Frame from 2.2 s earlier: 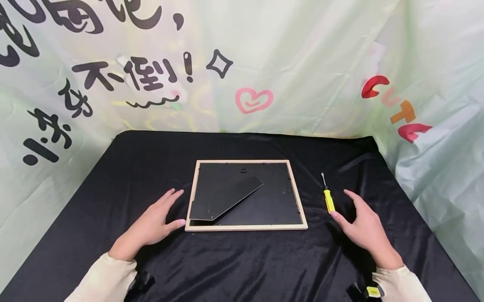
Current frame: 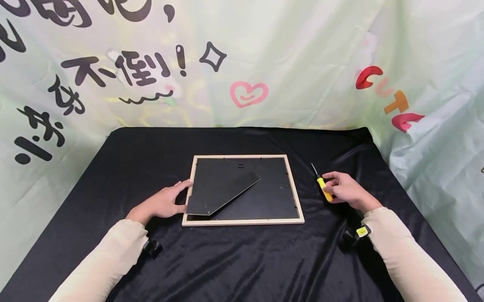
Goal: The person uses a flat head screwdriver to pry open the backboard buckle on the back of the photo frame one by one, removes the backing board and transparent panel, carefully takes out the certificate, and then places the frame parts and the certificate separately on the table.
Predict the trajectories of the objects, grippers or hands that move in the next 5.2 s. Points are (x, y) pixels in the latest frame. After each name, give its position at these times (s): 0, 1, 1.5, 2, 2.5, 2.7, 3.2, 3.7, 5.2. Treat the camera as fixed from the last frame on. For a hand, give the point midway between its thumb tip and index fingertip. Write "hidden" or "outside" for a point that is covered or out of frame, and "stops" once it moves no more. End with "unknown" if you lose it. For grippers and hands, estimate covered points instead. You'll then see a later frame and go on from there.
yellow-handled flat head screwdriver: (321, 182) (308, 175) (299, 171) (287, 165) (280, 161) (278, 161) (277, 162) (280, 163) (283, 159)
right hand: (328, 185) (312, 177) (299, 170) (290, 166) (283, 162) (280, 162) (280, 164) (279, 164) (281, 159)

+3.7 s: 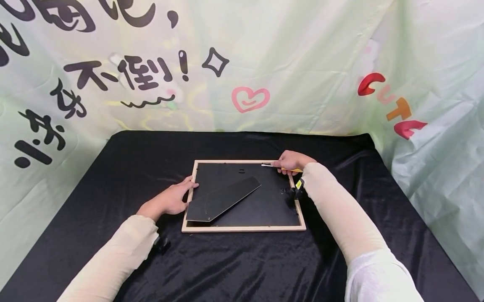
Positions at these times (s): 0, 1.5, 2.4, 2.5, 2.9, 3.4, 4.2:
yellow-handled flat head screwdriver: (281, 169) (285, 164) (282, 166) (282, 166) (282, 166) (281, 166) (277, 155)
right hand: (280, 169) (282, 164) (282, 166) (281, 165) (282, 167) (281, 167) (279, 158)

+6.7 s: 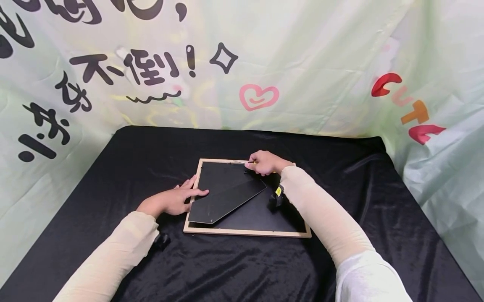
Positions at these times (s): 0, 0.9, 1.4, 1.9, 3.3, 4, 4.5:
yellow-handled flat head screwdriver: (253, 163) (244, 165) (246, 168) (247, 167) (244, 165) stops

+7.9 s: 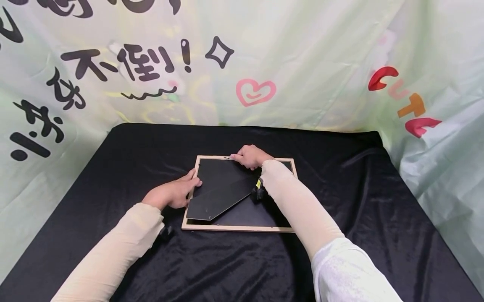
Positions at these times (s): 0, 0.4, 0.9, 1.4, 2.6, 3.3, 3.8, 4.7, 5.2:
yellow-handled flat head screwdriver: (240, 159) (241, 160) (241, 157) (243, 163) (226, 171) (219, 170) stops
right hand: (242, 161) (242, 162) (242, 159) (240, 162) (223, 172) (216, 172) stops

